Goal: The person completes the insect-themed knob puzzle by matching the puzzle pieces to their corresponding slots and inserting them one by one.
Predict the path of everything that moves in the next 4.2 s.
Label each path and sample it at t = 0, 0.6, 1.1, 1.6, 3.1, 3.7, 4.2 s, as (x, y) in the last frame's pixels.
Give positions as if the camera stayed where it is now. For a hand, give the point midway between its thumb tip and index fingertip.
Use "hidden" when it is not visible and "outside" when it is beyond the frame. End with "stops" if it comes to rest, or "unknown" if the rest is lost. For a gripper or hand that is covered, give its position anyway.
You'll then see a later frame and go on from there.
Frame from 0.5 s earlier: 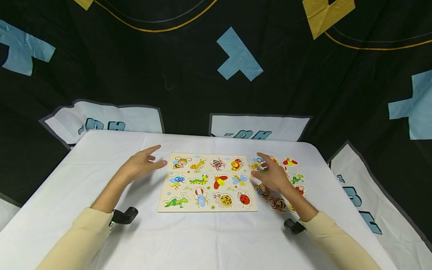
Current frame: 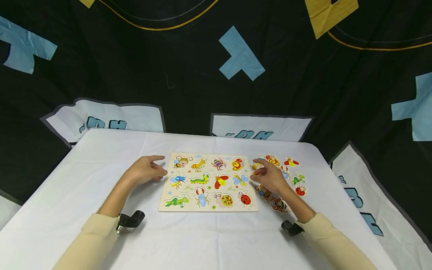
left hand: (161, 165) (163, 173) stops
right hand: (247, 168) (247, 171) (245, 174) (250, 178) (257, 189) stops

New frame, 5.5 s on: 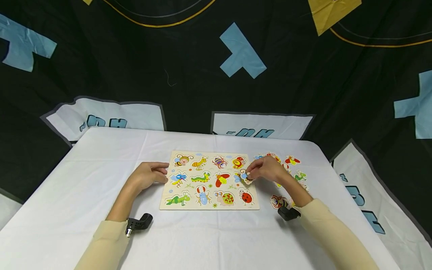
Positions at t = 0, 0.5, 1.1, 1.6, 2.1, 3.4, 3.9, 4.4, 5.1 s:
bee puzzle piece: (246, 177) (234, 170) (217, 162) (205, 160) (195, 159) (182, 160) stops
right hand: (242, 174) (230, 168) (212, 161) (201, 158) (191, 156) (176, 158) (175, 159) (175, 160) (181, 158)

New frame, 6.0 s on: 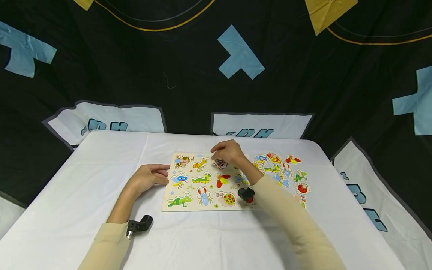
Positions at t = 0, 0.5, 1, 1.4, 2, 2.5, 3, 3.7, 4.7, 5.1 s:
right hand: (207, 154) (223, 151) (236, 156) (243, 160) (250, 165) stops

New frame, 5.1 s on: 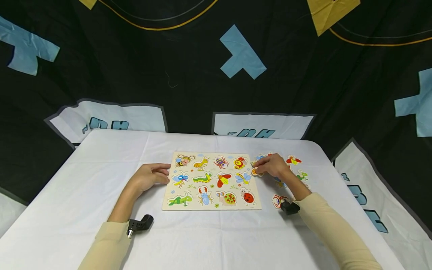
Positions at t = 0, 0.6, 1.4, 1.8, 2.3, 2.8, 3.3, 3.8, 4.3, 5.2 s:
orange ant puzzle piece: (257, 170) (248, 169) (231, 167) (222, 165) (212, 164) (206, 163) (201, 164) stops
right hand: (250, 167) (242, 166) (226, 165) (219, 164) (208, 162) (200, 161) (195, 162) stops

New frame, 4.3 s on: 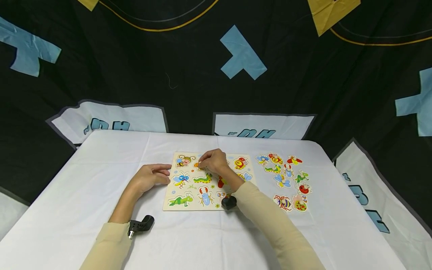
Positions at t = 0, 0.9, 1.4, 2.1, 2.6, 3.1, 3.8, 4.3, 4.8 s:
right hand: (194, 163) (194, 163) (205, 158) (221, 154) (231, 151) (241, 155) (257, 167) (264, 178) (270, 191)

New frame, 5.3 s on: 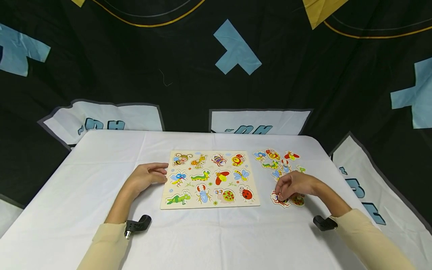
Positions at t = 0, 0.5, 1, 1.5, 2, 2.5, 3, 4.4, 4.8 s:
striped spider puzzle piece: (281, 198) (281, 199) (280, 199) (276, 191) (269, 181) (258, 175) (246, 171) (220, 161) (219, 161)
right hand: (273, 195) (275, 197) (274, 196) (271, 188) (263, 179) (252, 172) (240, 168) (218, 159) (215, 158)

